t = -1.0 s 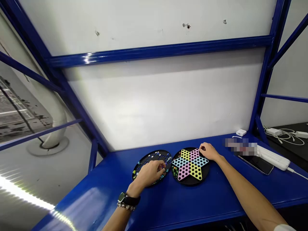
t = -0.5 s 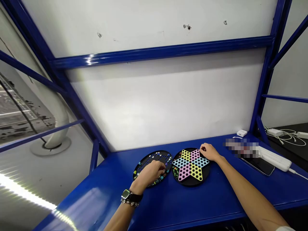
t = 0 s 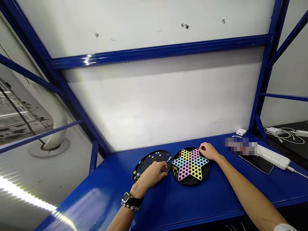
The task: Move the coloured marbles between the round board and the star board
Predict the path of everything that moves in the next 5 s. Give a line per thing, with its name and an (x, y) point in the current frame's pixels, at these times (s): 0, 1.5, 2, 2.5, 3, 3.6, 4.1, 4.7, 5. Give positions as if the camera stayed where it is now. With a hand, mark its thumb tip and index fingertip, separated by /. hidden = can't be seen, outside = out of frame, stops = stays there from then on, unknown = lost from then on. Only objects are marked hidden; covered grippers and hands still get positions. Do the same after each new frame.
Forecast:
left hand: (166, 173)/(167, 173) (163, 169)/(165, 169) (186, 173)/(187, 171) (153, 170)/(158, 167) (157, 176)/(160, 175) (136, 177)/(138, 176) (135, 179)/(137, 177) (164, 171)/(164, 171) (191, 181)/(192, 177)

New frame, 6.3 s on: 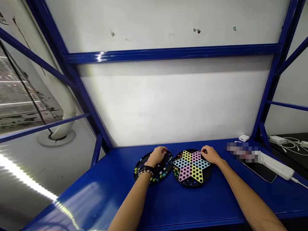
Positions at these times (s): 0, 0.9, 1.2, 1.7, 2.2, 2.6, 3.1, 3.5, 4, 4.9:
yellow glass marbles: hidden hidden hidden hidden hidden hidden hidden (164, 172) (166, 167) (206, 173)
left hand: (166, 152)/(169, 151) (194, 179)/(195, 182) (191, 188)/(196, 181) (157, 179)/(161, 172) (158, 181)/(159, 179) (162, 177)/(160, 181) (165, 174)/(166, 174) (168, 174)/(167, 174) (171, 167)/(169, 172) (213, 177)/(210, 169)

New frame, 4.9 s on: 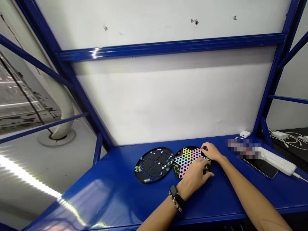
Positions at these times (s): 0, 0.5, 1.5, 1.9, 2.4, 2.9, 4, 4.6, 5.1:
left hand: (213, 174)/(210, 166) (141, 167)/(142, 161) (141, 166)/(142, 166) (166, 166)/(169, 163) (200, 163)/(200, 162) (208, 176)/(212, 173) (164, 175)/(165, 169) (165, 172)/(164, 172) (205, 152)/(205, 151)
right hand: (202, 149)/(202, 151) (202, 149)/(202, 151) (202, 149)/(202, 151) (202, 149)/(202, 151) (202, 149)/(202, 151) (202, 149)/(202, 151) (203, 150)/(202, 151) (202, 148)/(202, 151) (205, 140)/(203, 148)

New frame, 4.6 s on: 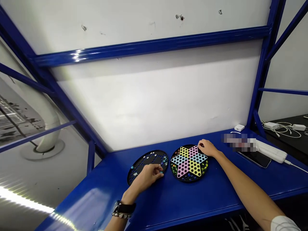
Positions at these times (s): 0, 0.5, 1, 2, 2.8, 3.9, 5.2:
left hand: (163, 173)/(163, 173) (202, 149)/(202, 148) (198, 147)/(199, 147) (169, 158)/(170, 157) (158, 151)/(162, 148) (202, 150)/(202, 151) (168, 161)/(167, 160)
right hand: (199, 145)/(200, 148) (201, 137)/(200, 145) (202, 136)/(201, 142) (200, 138)/(201, 145) (200, 139)/(201, 146) stops

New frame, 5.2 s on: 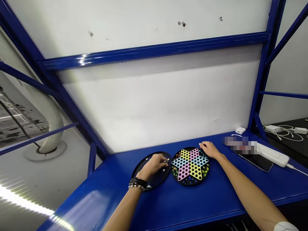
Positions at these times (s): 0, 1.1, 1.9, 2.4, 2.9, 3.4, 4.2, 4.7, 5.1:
round black game board lid with printed face: (151, 171) (151, 171) (151, 171) (151, 171) (151, 171) (151, 171) (151, 171) (148, 177) (154, 175)
white glass marbles: hidden hidden (146, 182) (158, 169) hidden hidden hidden hidden hidden
left hand: (168, 163)/(168, 163) (171, 150)/(173, 147) (148, 187)/(149, 184) (162, 169)/(162, 169) (193, 149)/(194, 147) (180, 151)/(185, 148) (187, 159)/(189, 150) (155, 192)/(150, 197) (130, 168)/(132, 178)

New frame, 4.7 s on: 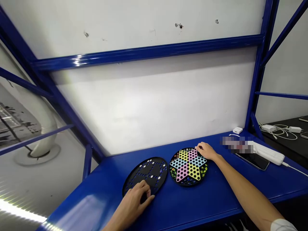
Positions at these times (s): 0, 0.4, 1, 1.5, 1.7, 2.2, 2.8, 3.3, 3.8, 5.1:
round black game board lid with printed face: (145, 179) (152, 177) (190, 165) (189, 166) (189, 166) (189, 167) (189, 166) (190, 167) (174, 164) (148, 170)
left hand: (153, 194)/(149, 200) (127, 170)/(130, 180) (175, 149)/(176, 152) (175, 153)/(177, 153) (174, 155)/(175, 157) (179, 158)/(180, 151) (177, 157)/(175, 155) (176, 155)/(174, 157) (157, 160)/(150, 164) (180, 173)/(182, 170)
right hand: (196, 146)/(199, 151) (196, 144)/(198, 150) (195, 151)/(197, 150) (194, 151)/(194, 148) (190, 156)/(190, 150) (187, 160)/(187, 150) (189, 156)/(189, 148) (195, 148)/(199, 151) (199, 138)/(200, 145) (195, 149)/(197, 151)

